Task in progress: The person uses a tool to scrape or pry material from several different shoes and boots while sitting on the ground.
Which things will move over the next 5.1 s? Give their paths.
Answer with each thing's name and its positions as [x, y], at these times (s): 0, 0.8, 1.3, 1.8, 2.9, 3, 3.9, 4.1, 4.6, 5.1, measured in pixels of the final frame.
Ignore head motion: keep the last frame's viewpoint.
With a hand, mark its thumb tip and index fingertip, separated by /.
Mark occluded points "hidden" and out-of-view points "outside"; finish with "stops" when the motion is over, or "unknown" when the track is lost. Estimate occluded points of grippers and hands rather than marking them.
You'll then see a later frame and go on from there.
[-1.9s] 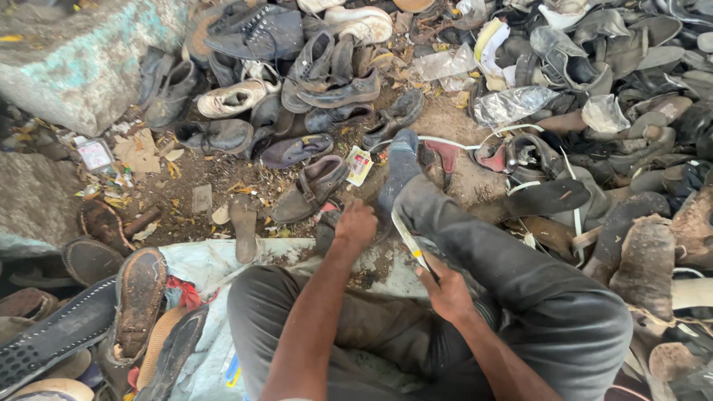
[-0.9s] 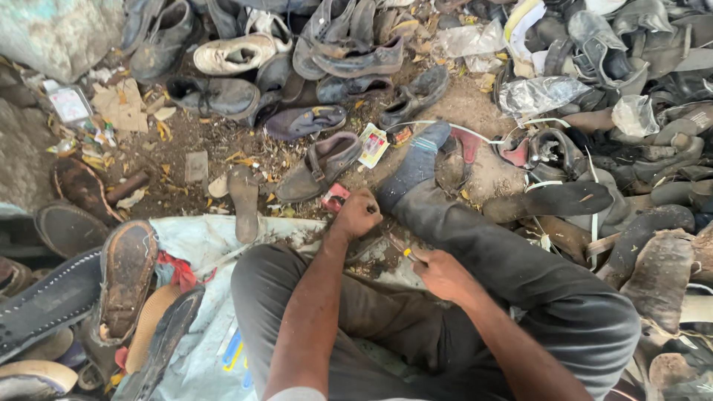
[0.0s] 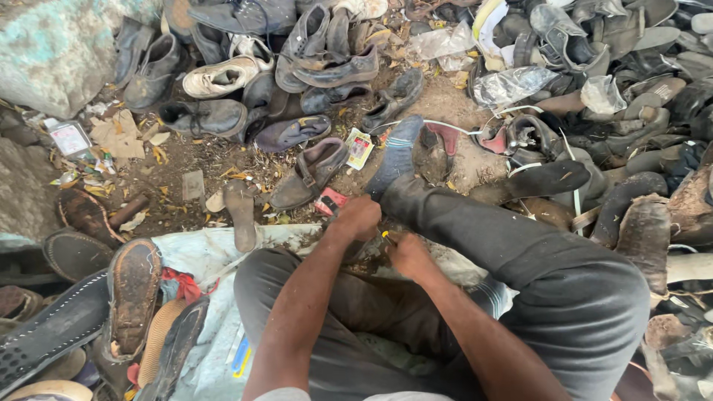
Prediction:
knife with yellow band: [385, 234] [388, 245] [402, 242] [407, 224] [388, 235] [390, 243] [386, 251] [391, 271] [375, 263] [394, 253]
dark worn shoe: [359, 245] [356, 248] [360, 249] [363, 235] [364, 241] [363, 241] [365, 243] [365, 243] [359, 239] [356, 230]
left hand: [365, 226]/[364, 223] [371, 229]/[371, 227] [367, 232]/[363, 223] [375, 213]/[371, 214] [359, 226]/[362, 225] [358, 226]/[361, 223] [363, 228]/[366, 227] [365, 228]/[367, 225] [357, 227]/[358, 223] [354, 233]/[338, 226]
right hand: [388, 248]/[387, 239] [398, 263]/[394, 251] [407, 264]/[407, 247] [414, 253]/[417, 228] [397, 247]/[397, 241] [398, 262]/[395, 250] [393, 270]/[391, 254] [393, 286]/[394, 272] [380, 291]/[384, 272] [400, 280]/[401, 258]

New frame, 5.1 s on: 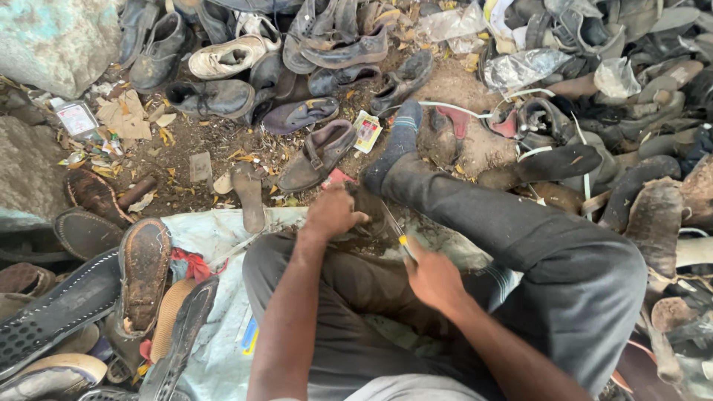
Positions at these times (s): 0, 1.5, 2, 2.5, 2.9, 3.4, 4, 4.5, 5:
knife with yellow band: [401, 237] [385, 249] [372, 231] [389, 248] [389, 221] [374, 218] [389, 234] [391, 236] [431, 243]
dark worn shoe: [363, 214] [366, 214] [366, 209] [352, 208] [358, 214] [363, 224] [364, 228] [369, 230] [304, 248]
left hand: [361, 217]/[345, 210] [369, 223]/[367, 219] [369, 225]/[365, 219] [363, 225]/[351, 225] [350, 212]/[331, 199] [353, 218]/[335, 210] [356, 231]/[332, 225] [360, 249]/[344, 245] [288, 244]/[266, 257]
right hand: [407, 264]/[407, 242] [392, 283]/[395, 248] [382, 264]/[386, 234] [403, 276]/[401, 244] [397, 242]/[397, 220] [389, 236]/[382, 213] [407, 250]/[394, 231] [409, 254]/[408, 249] [444, 268]/[440, 250]

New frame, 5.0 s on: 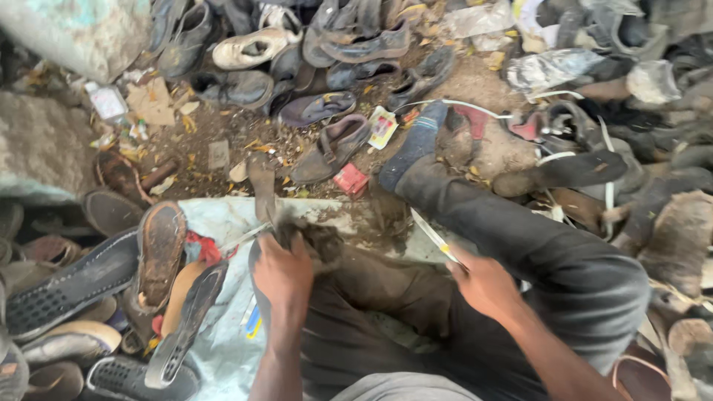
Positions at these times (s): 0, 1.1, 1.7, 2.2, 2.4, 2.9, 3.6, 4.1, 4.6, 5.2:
knife with yellow band: [440, 244] [431, 233] [422, 240] [423, 231] [424, 230] [427, 232] [432, 238] [390, 200] [389, 205] [394, 216]
dark worn shoe: [312, 239] [341, 196] hidden hidden hidden hidden hidden hidden hidden hidden
brown strap shoe with pink lining: [330, 149] [330, 149] [340, 142] [338, 172] [334, 189] [357, 190] [361, 193] [360, 193] [357, 197] [356, 197]
left hand: [296, 235]/[275, 246] [347, 230]/[339, 226] [335, 155]/[331, 133] [321, 152]/[307, 143] [324, 202]/[313, 194] [366, 193]/[363, 188] [379, 190]/[371, 189] [378, 192]/[370, 193] [376, 190]/[367, 193] [372, 189]/[362, 193]
right hand: [451, 270]/[449, 251] [436, 252]/[438, 231] [429, 257]/[431, 238] [430, 249]/[433, 232] [431, 247]/[432, 230] [433, 253]/[438, 234] [432, 255]/[435, 239] [402, 223]/[397, 198] [405, 237]/[400, 204] [402, 230]/[398, 232]

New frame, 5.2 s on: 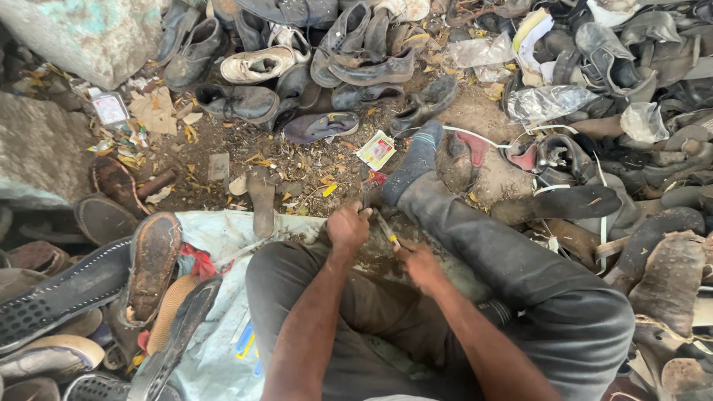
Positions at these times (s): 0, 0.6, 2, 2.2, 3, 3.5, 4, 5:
knife with yellow band: [391, 236] [380, 245] [370, 257] [377, 259] [392, 239] [385, 254] [384, 259] [392, 277]
brown strap shoe with pink lining: [354, 216] [354, 215] [351, 217] [358, 216] [369, 216] [371, 217] [383, 219] [398, 227]
left hand: [371, 209]/[360, 212] [370, 210]/[360, 211] [361, 207]/[349, 214] [369, 216]/[358, 220] [376, 231]/[372, 231] [376, 229]/[371, 227] [383, 232]/[380, 230] [390, 225]/[393, 225]
right hand: [398, 251]/[394, 252] [382, 256]/[377, 260] [368, 268]/[369, 260] [377, 272]/[378, 261] [394, 252]/[396, 251] [384, 263]/[383, 257] [382, 274]/[385, 263] [382, 291]/[390, 281]

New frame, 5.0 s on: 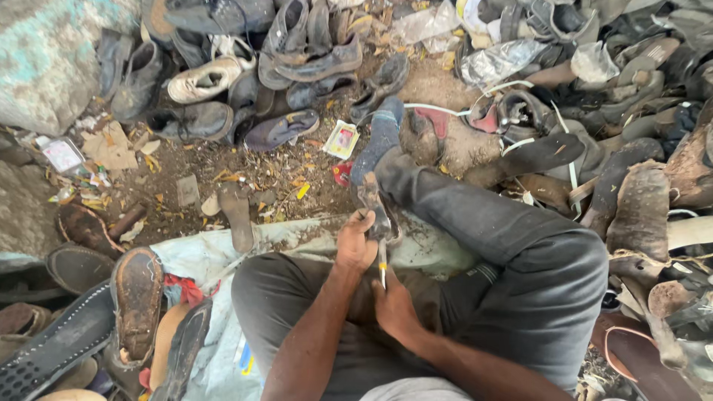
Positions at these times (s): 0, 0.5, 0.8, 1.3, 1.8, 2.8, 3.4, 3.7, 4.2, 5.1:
knife with yellow band: [382, 264] [387, 263] [401, 260] [409, 236] [394, 243] [377, 248] [372, 254] [382, 249] [393, 242] [388, 242]
brown strap shoe with pink lining: [378, 214] [381, 217] [357, 210] [338, 220] [331, 222] [329, 218] [325, 216] [337, 212] [353, 211] [352, 213]
left hand: [370, 214]/[373, 213] [366, 241]/[374, 230] [379, 244]/[383, 241] [386, 215]/[381, 209] [376, 205]/[370, 199] [356, 200]/[352, 199] [350, 198]/[346, 194] [347, 233]/[340, 219] [363, 213]/[357, 212] [364, 212]/[359, 212]
right hand: [375, 279]/[381, 268] [388, 281]/[383, 273] [402, 269]/[404, 257] [418, 248]/[414, 238] [397, 256]/[399, 249] [379, 260]/[379, 252] [387, 278]/[384, 260] [388, 269]/[390, 250] [399, 257]/[399, 240] [393, 259]/[391, 245]

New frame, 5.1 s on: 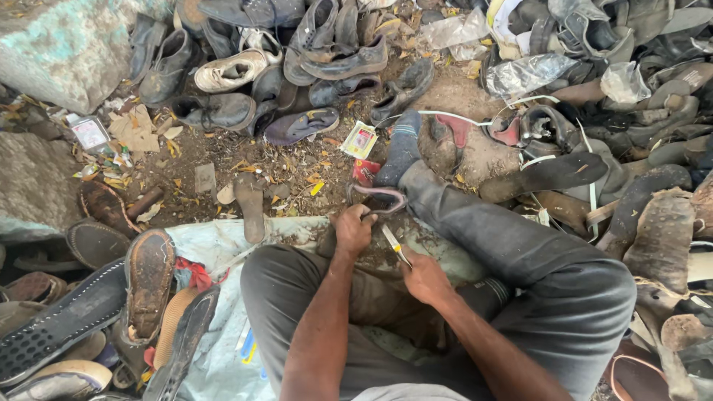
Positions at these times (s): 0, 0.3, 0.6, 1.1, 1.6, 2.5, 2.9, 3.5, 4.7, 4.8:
knife with yellow band: [397, 246] [389, 239] [381, 248] [387, 256] [400, 267] [390, 305] [385, 288] [379, 229] [401, 287] [417, 285]
brown strap shoe with pink lining: [363, 214] [365, 214] [368, 207] [372, 205] [384, 205] [382, 207] [367, 208] [357, 216] [298, 241] [278, 240]
left hand: [375, 214]/[370, 214] [374, 213]/[367, 213] [368, 211]/[363, 211] [372, 229]/[366, 228] [389, 223]/[382, 220] [384, 211]/[383, 214] [367, 205]/[365, 208] [351, 232]/[349, 227] [317, 267]/[306, 264] [294, 263]/[287, 264]
right hand: [401, 264]/[400, 249] [392, 259]/[393, 246] [386, 267]/[384, 254] [390, 270]/[392, 258] [403, 282]/[402, 273] [390, 329]/[395, 308] [387, 309]/[389, 293] [389, 244]/[385, 228] [422, 303]/[406, 286] [434, 304]/[423, 279]

